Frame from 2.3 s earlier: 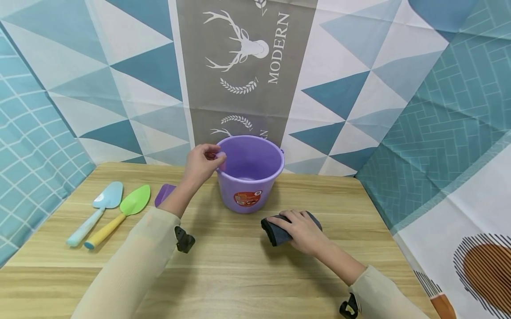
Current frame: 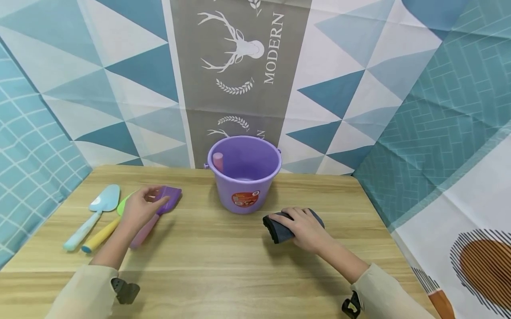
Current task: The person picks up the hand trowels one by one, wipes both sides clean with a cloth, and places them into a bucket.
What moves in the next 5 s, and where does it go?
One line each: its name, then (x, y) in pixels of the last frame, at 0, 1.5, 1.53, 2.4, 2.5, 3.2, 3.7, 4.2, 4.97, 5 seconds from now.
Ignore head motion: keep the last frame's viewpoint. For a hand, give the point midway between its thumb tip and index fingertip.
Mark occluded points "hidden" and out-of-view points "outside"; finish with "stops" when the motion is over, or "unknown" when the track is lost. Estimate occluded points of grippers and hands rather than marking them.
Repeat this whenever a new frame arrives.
purple trowel with pink handle: (157, 214) (157, 214) (157, 214) (159, 216) (160, 216) (161, 218) (165, 219) (176, 220) (189, 222) (190, 222)
left hand: (158, 192) (142, 226) (143, 226) (146, 221) (146, 222) (145, 221) (146, 223) (153, 227) (166, 232) (167, 232)

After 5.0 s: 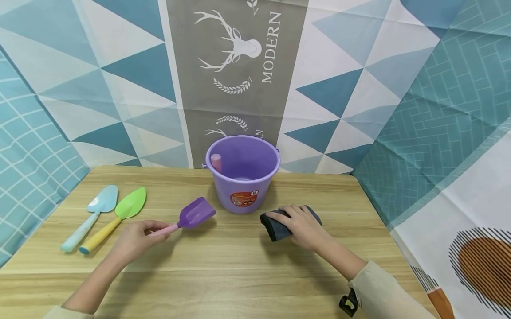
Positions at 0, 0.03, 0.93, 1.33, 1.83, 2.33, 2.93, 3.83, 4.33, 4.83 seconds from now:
purple trowel with pink handle: (180, 224) (181, 224) (197, 233) (201, 234) (209, 235) (219, 236) (229, 236) (234, 233) (232, 228) (233, 227)
dark gray folded cloth: (290, 223) (290, 223) (290, 223) (288, 222) (286, 221) (280, 220) (271, 221) (267, 222) (278, 218) (282, 216)
left hand: (164, 232) (165, 233) (180, 240) (184, 242) (193, 241) (199, 243) (209, 242) (218, 240) (214, 235) (214, 235)
right hand: (274, 224) (273, 224) (272, 224) (272, 223) (267, 224) (259, 225) (251, 226) (244, 225) (254, 217) (260, 211)

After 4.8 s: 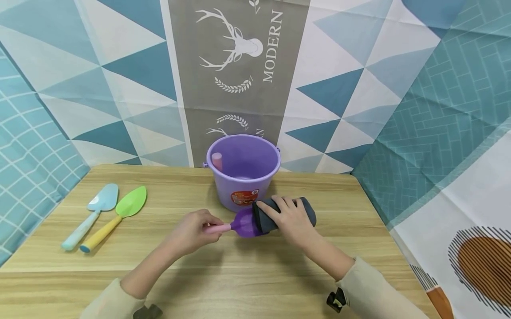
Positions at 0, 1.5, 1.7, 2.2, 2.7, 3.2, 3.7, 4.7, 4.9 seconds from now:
dark gray folded cloth: (283, 215) (282, 217) (275, 221) (287, 218) (282, 220) (279, 224) (284, 222) stops
right hand: (261, 210) (257, 213) (250, 218) (262, 214) (257, 215) (253, 223) (258, 220) (264, 221) (263, 219)

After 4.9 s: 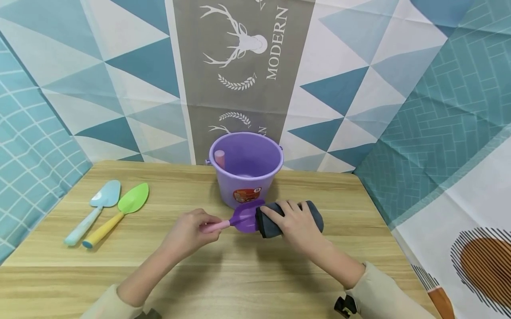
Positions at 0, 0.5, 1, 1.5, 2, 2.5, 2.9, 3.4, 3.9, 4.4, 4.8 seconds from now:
purple trowel with pink handle: (233, 222) (238, 225) (235, 225) (232, 214) (241, 205) (242, 202) (243, 203) stops
dark gray folded cloth: (289, 219) (277, 220) (292, 214) (293, 208) (285, 204) (271, 218) (282, 202) (272, 207) (288, 191) (270, 218) (288, 198)
left hand: (214, 230) (221, 233) (216, 233) (211, 226) (224, 219) (225, 216) (226, 217) (230, 215) (232, 219) (229, 218) (227, 220)
right hand: (266, 217) (252, 218) (268, 210) (280, 199) (273, 193) (259, 209) (273, 192) (263, 202) (283, 183) (261, 211) (284, 190)

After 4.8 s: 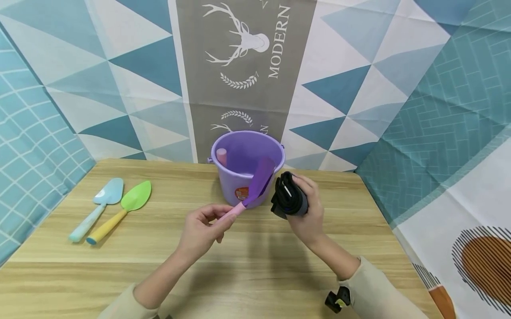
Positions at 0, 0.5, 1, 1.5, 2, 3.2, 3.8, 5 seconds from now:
purple trowel with pink handle: (248, 200) (254, 203) (248, 204) (253, 211) (246, 203) (247, 209) (252, 224) (245, 204)
dark gray folded cloth: (289, 196) (280, 202) (282, 198) (287, 196) (269, 212) (266, 220) (287, 199) (290, 194)
left hand: (229, 218) (236, 221) (230, 221) (235, 226) (229, 221) (225, 224) (228, 235) (224, 220)
right hand: (285, 188) (275, 195) (276, 191) (279, 187) (262, 205) (255, 211) (274, 192) (282, 186)

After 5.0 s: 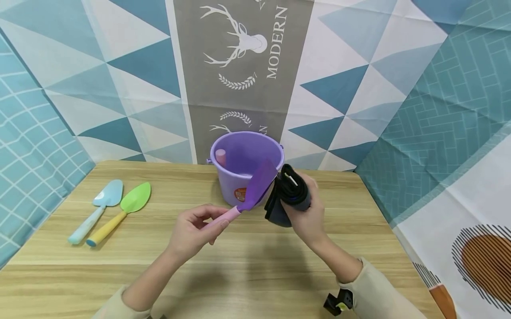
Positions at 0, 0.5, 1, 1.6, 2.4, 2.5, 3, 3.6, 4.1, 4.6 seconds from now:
purple trowel with pink handle: (244, 205) (255, 204) (250, 200) (249, 199) (232, 180) (231, 178) (229, 174) (226, 169) (225, 164) (225, 162)
dark gray folded cloth: (289, 194) (289, 197) (272, 218) (271, 218) (277, 218) (279, 218) (280, 220) stops
left hand: (223, 220) (233, 222) (230, 218) (224, 215) (208, 196) (205, 192) (201, 184) (204, 170) (207, 163) (212, 157)
right hand: (281, 186) (284, 190) (259, 213) (257, 214) (265, 216) (266, 216) (266, 220) stops

